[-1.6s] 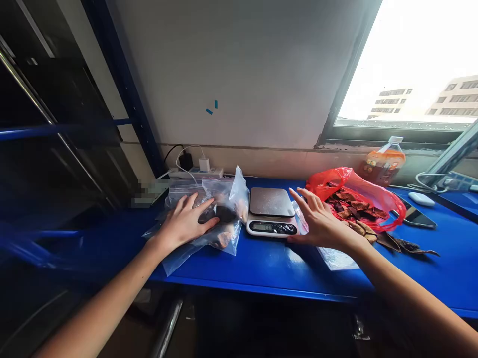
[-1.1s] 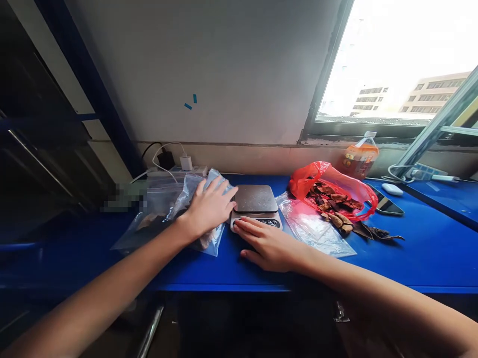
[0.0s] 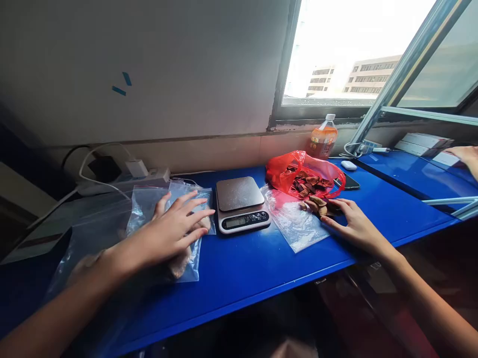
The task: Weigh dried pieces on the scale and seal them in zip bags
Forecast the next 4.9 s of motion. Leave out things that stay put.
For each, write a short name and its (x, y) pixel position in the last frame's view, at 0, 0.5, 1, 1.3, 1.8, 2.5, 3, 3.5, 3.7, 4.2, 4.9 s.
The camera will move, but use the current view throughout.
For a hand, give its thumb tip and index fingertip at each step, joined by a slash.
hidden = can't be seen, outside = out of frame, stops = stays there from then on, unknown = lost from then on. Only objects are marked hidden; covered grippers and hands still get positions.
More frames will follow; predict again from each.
bunch of dark dried peels: (334, 208) (330, 207) (278, 197) (247, 192) (234, 199) (242, 196) stops
left hand: (204, 226)/(214, 213) (208, 218)/(211, 207) (207, 213)/(210, 206) (207, 217)/(211, 210) (207, 216)/(210, 209) (207, 218)/(211, 210) (206, 218)/(211, 210) (204, 224)/(211, 212) stops
right hand: (324, 218)/(327, 200) (334, 209)/(329, 206) (285, 193)/(278, 192) (259, 181)/(253, 182) (236, 193)/(231, 195) (302, 205)/(300, 193) (304, 187)/(299, 183) (305, 168)/(305, 161) (306, 173)/(312, 165) (304, 195)/(304, 194) (307, 190)/(301, 181)

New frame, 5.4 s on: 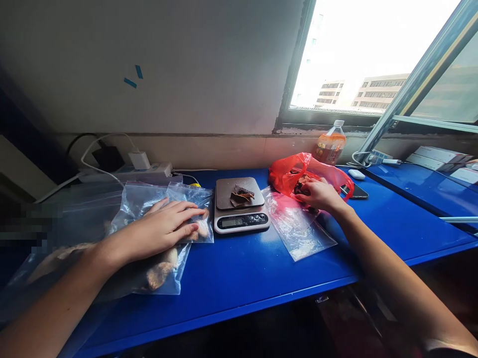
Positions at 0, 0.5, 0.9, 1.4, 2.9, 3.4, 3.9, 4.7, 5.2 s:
red plastic bag of dried peels: (306, 177) (306, 177) (295, 184) (314, 188) (301, 181) (300, 183) (315, 184) stops
brown dried peel piece: hidden (314, 175) (284, 195) (254, 178) (252, 186) (252, 186) (252, 186) (249, 185) (272, 185)
right hand: (299, 196)/(308, 197) (312, 175)/(309, 176) (283, 197)/(291, 205) (253, 179)/(255, 186) (296, 176)/(295, 170) (293, 175)/(291, 169) (275, 183)/(269, 186) (257, 189)/(249, 190) (276, 183)/(269, 182)

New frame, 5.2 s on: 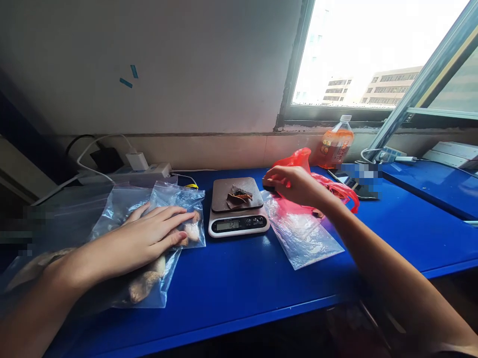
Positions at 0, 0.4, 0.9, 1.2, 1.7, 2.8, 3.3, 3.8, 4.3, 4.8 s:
red plastic bag of dried peels: (312, 184) (307, 183) (303, 182) (302, 182) (299, 180) (301, 181) (301, 181) (300, 183) (312, 182) (307, 183)
brown dried peel piece: (269, 186) (317, 169) hidden hidden hidden hidden hidden hidden hidden hidden
left hand: (184, 232)/(198, 215) (184, 233)/(199, 214) (183, 232)/(198, 215) (184, 234)/(199, 217) (180, 235)/(196, 218) (182, 235)/(197, 218) (181, 235)/(195, 217) (178, 235)/(191, 217) (286, 192)/(282, 164) (293, 168)/(291, 157)
right hand: (274, 184)/(266, 183) (316, 180)/(307, 168) (310, 198)/(306, 190) unknown

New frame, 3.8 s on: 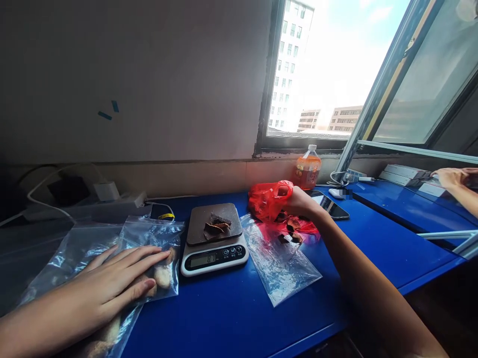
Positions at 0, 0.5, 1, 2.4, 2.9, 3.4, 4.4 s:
red plastic bag of dried peels: (279, 208) (288, 208) (284, 208) (283, 214) (290, 220) (287, 217) (290, 232)
left hand: (148, 278)/(167, 253) (261, 223)/(258, 195) (271, 195)/(270, 184) (251, 214)/(251, 212) (260, 206)/(260, 204) (259, 200)/(257, 199) (191, 234)/(196, 233)
right hand: (273, 201)/(274, 201) (269, 198)/(259, 197) (282, 194)/(273, 195) (259, 212)/(260, 206) unknown

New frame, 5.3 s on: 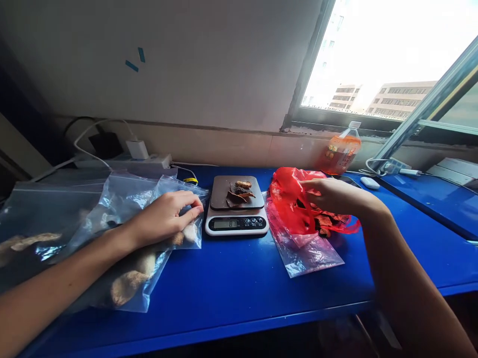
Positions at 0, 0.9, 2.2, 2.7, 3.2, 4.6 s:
red plastic bag of dried peels: (311, 202) hidden (323, 201) stops
clear zip bag: (299, 234) (299, 234) (302, 215) (282, 266) (230, 316) (226, 311)
left hand: (205, 208)/(200, 216) (200, 212)/(188, 221) (201, 214)/(196, 221) (201, 213)/(209, 209) (207, 261)/(217, 274) (194, 259)/(204, 269)

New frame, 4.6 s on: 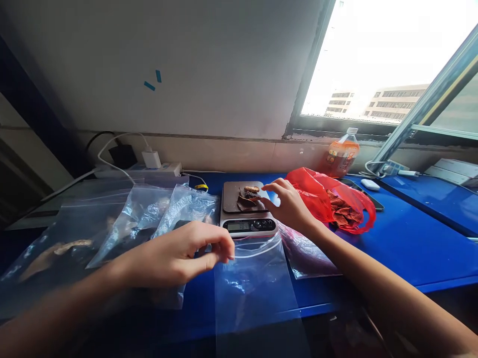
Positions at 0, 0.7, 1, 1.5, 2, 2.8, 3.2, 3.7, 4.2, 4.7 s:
clear zip bag: (255, 293) (261, 294) (260, 297) (236, 307) (216, 315) (217, 312) (219, 313) (218, 294) (238, 314) (236, 312)
bunch of dark dried peels: (249, 200) (256, 196) (255, 227) (236, 273) (232, 296) (223, 344) (221, 342) (219, 320) (240, 339) (240, 339)
curled tan dried peel: (252, 189) (252, 189) (252, 189) (252, 189) (252, 189) (250, 190) (238, 227) (233, 288) (251, 297) (255, 296)
left hand: (217, 255)/(227, 264) (226, 249)/(235, 255) (228, 247)/(232, 257) (225, 253)/(221, 259) (231, 248)/(218, 255) (231, 245)/(225, 251) (227, 241)/(223, 246) (227, 224)/(227, 223) (230, 235)/(238, 223) (239, 234)/(233, 230)
right hand: (261, 198)/(261, 194) (277, 191)/(276, 195) (275, 216)/(271, 224) (262, 236)/(259, 235) (257, 232)/(247, 222) (253, 193)/(248, 191) (244, 229)/(236, 228) (244, 237)/(239, 226) (242, 238)/(236, 229) (243, 236)/(238, 226)

